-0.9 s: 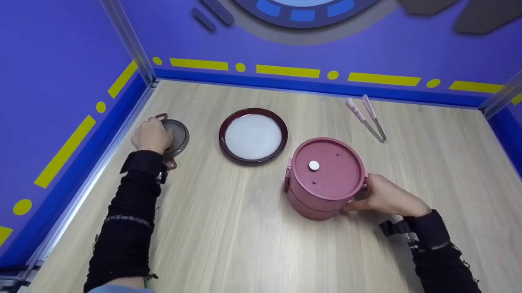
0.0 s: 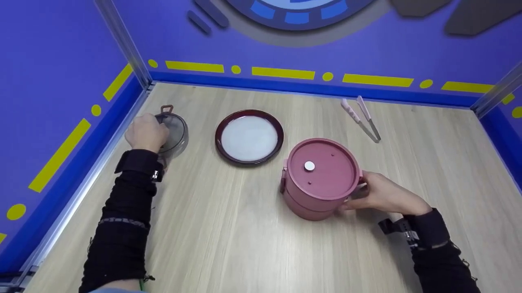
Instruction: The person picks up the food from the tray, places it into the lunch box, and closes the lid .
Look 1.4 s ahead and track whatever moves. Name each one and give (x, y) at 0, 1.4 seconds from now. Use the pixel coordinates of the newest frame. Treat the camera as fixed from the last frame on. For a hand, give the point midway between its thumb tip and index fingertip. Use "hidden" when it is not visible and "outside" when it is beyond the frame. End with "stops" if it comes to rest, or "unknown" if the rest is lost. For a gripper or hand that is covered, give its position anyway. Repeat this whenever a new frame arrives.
transparent gray lid with pink clasps: (167, 133) (284, 123)
left hand: (162, 130) (282, 116)
right hand: (340, 195) (370, 164)

